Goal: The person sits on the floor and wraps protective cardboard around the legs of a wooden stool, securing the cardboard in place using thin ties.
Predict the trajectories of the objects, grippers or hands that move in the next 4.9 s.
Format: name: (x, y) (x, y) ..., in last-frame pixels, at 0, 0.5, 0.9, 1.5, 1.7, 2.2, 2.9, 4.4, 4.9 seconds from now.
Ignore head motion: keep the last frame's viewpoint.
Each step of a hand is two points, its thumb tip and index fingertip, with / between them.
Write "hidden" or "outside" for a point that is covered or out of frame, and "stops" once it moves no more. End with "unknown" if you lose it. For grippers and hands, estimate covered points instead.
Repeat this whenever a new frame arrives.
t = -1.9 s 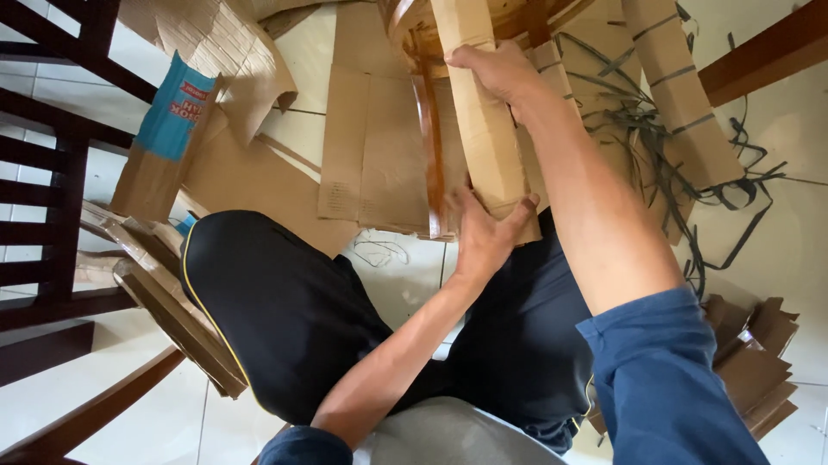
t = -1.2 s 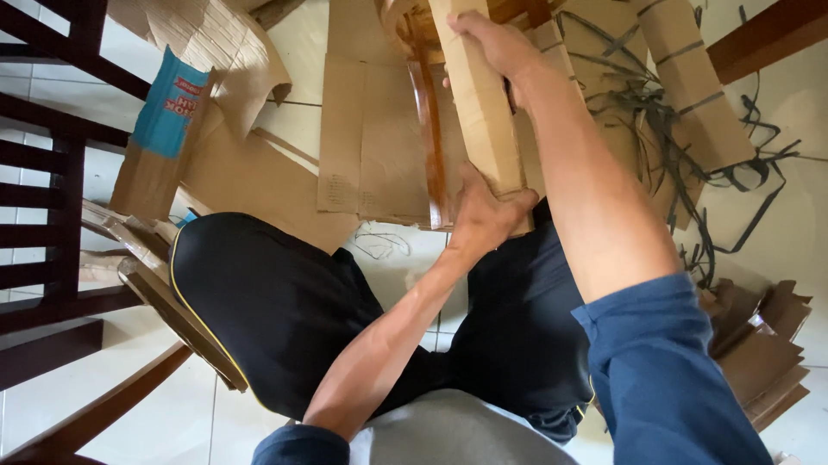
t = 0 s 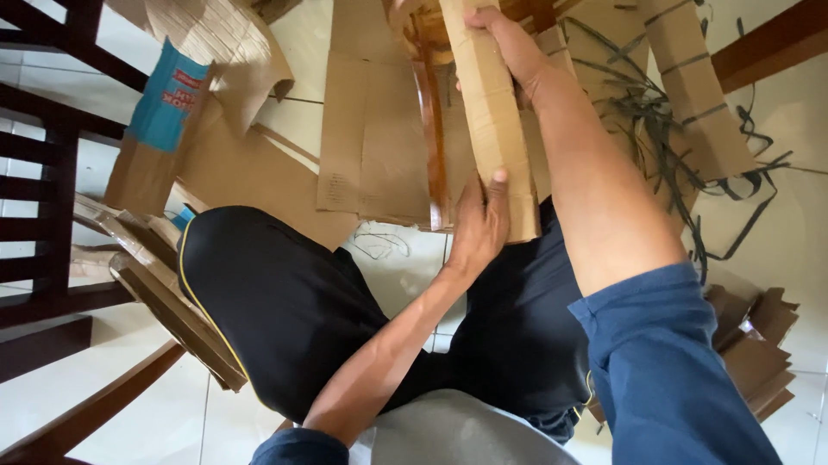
long folded cardboard sleeve: (490, 106) (490, 110) (491, 110) (491, 109) (492, 107) (486, 104) (483, 91) (482, 84) (480, 81)
left hand: (502, 178)/(499, 188) (470, 167)/(521, 175) (486, 166)/(530, 178) (501, 174)/(516, 175) (491, 177)/(512, 180) (488, 164)/(495, 163) (507, 173)/(493, 159) (512, 158)/(476, 145) (511, 159)/(479, 147)
right hand: (476, 18)/(457, 39) (472, 15)/(454, 33) (472, 16)/(453, 39) (474, 15)/(455, 36) (477, 13)/(458, 30) (470, 16)/(454, 38) (478, 15)/(475, 33) (464, 104)/(482, 103) (461, 103)/(478, 104)

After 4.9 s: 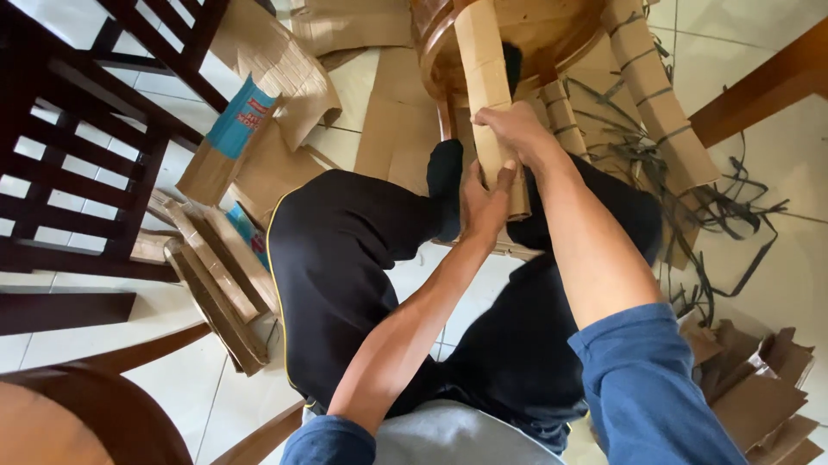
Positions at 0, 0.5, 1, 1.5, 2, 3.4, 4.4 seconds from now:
round varnished wooden stool: (520, 36) (520, 36) (532, 15) (523, 3) outside outside outside
left hand: (513, 163)/(487, 156) (512, 160)/(490, 152) (509, 158)/(485, 147) (512, 160)/(485, 149) (517, 169)/(493, 153) (481, 27)/(462, 49) (456, 43)/(467, 53)
right hand: (473, 121)/(488, 124) (476, 116)/(490, 121) (475, 111)/(493, 116) (471, 114)/(490, 120) (470, 48)/(491, 56) outside/(486, 26) outside/(485, 34)

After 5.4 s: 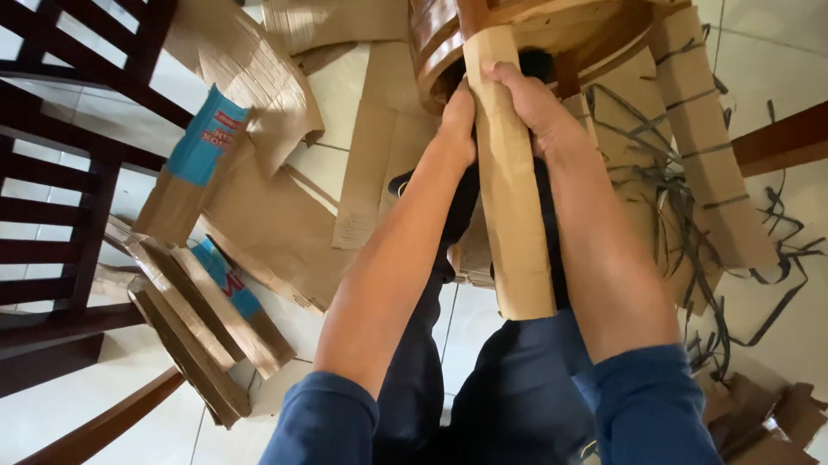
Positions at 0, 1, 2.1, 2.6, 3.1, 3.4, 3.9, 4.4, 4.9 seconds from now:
thin dark gray tie: hidden (458, 58) (510, 58) (510, 58) (499, 59) (502, 61) (498, 66) (493, 69) (507, 54)
left hand: (471, 78)/(493, 81) (470, 63)/(469, 60) (498, 64)/(492, 50) (540, 47)/(519, 35) (510, 84)/(492, 100) (525, 95)/(521, 113) (511, 89)/(502, 97) (507, 90)/(491, 101) (504, 87)/(463, 48)
right hand: (496, 68)/(487, 90) (556, 60)/(546, 48) (526, 38)/(524, 46) (511, 66)/(504, 54) (540, 37)/(516, 42) (545, 41)/(521, 49) (551, 42)/(531, 54) (531, 65)/(527, 66) (543, 41)/(554, 48)

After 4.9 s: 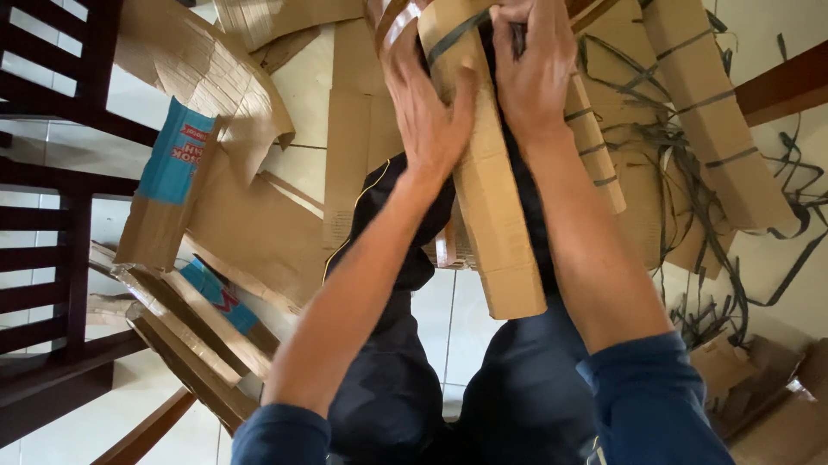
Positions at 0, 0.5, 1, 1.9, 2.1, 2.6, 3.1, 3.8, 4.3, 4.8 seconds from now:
thin dark gray tie: (458, 32) (471, 21) (465, 20) (462, 47) (459, 48) (459, 44) (458, 48) (458, 42) (462, 52) (459, 53)
left hand: (465, 67)/(414, 31) (463, 32)/(458, 40) (436, 18)/(445, 14) (409, 42)/(417, 39) (405, 38)/(414, 29) (402, 47)/(410, 46) (406, 50)/(414, 48) (408, 61)/(419, 61) stops
right hand: (494, 12)/(507, 19) (483, 16)/(492, 13) (477, 18)/(483, 17) (508, 14)/(497, 22) (518, 6)/(505, 15) (478, 56)/(476, 40) (478, 38)/(474, 32) (440, 88)/(470, 62) (438, 93)/(470, 68) (437, 93)/(460, 86)

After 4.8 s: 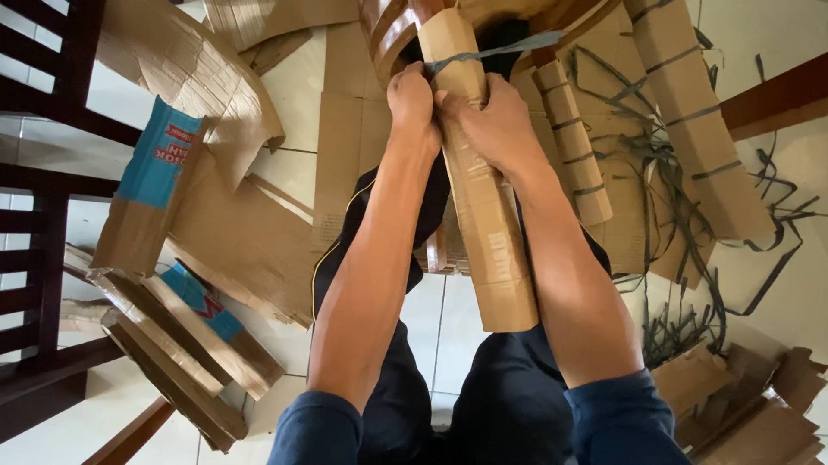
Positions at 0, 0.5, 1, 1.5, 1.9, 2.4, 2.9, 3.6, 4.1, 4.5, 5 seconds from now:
long folded cardboard sleeve: (475, 171) (478, 171) (484, 165) (488, 163) (487, 150) (493, 162) (488, 161) (484, 163) (486, 155) (490, 163) (495, 163)
left hand: (413, 66)/(427, 64) (418, 66)/(432, 59) (416, 63)/(436, 70) (507, 184)/(512, 189) (508, 168)/(502, 180) (534, 241)/(487, 217) (534, 246)/(498, 219) (507, 126)/(470, 120) (513, 85)/(451, 92) (518, 91)/(462, 102) (511, 89)/(455, 99)
right hand: (447, 99)/(468, 92) (451, 94)/(455, 104) (459, 86)/(460, 92) (468, 90)/(460, 93) (464, 134)/(489, 125) (474, 137)/(491, 131) (465, 166)/(512, 125) (458, 154)/(507, 134) (472, 148)/(503, 138) (501, 94)/(486, 106) (511, 101)/(493, 131)

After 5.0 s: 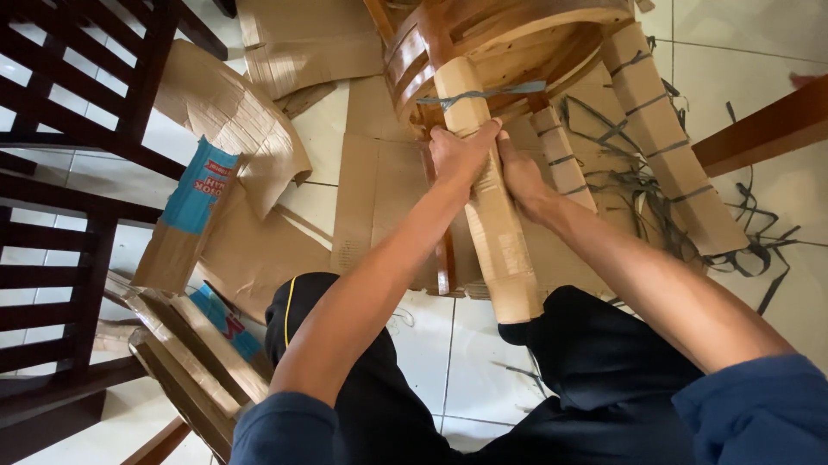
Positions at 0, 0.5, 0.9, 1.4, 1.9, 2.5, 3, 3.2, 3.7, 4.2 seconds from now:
left hand: (501, 123)/(451, 134) (515, 120)/(454, 139) (512, 123)/(459, 134) (471, 157)/(451, 155) (477, 148)/(452, 149) (430, 95)/(432, 110) (430, 101)/(434, 117) (423, 105)/(433, 118) stops
right hand: (501, 133)/(486, 161) (471, 159)/(476, 168) (472, 171)/(479, 176) (473, 162)/(484, 169) (478, 150)/(486, 156) (472, 154)/(479, 145) (465, 95)/(469, 97) (477, 87)/(478, 93) (473, 87)/(470, 91) (467, 96)/(468, 93)

